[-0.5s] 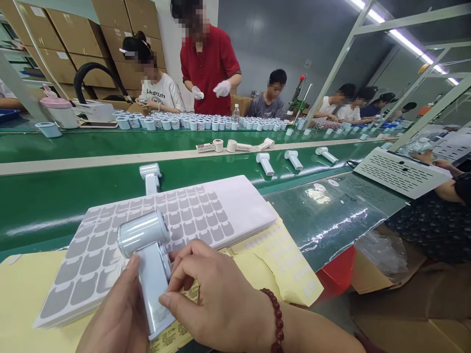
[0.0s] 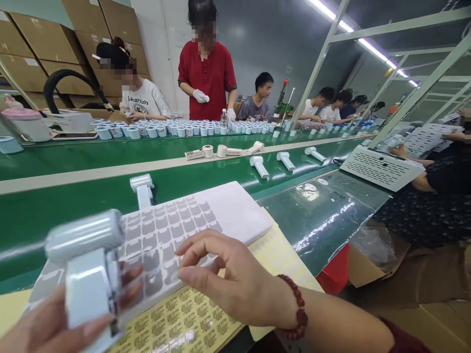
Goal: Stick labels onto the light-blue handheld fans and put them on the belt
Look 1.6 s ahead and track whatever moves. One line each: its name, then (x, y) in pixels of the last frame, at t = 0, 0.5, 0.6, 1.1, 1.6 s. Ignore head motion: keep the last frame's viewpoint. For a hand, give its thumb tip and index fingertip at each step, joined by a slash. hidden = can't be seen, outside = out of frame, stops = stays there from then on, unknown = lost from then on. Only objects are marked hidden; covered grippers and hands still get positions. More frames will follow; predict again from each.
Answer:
light-blue handheld fan: (84, 238) (61, 207) (62, 206) (57, 209) (57, 209)
right hand: (169, 291)/(177, 272) (208, 210)/(200, 194) (206, 209)/(199, 198) (209, 207)/(204, 200) (210, 208)/(210, 192)

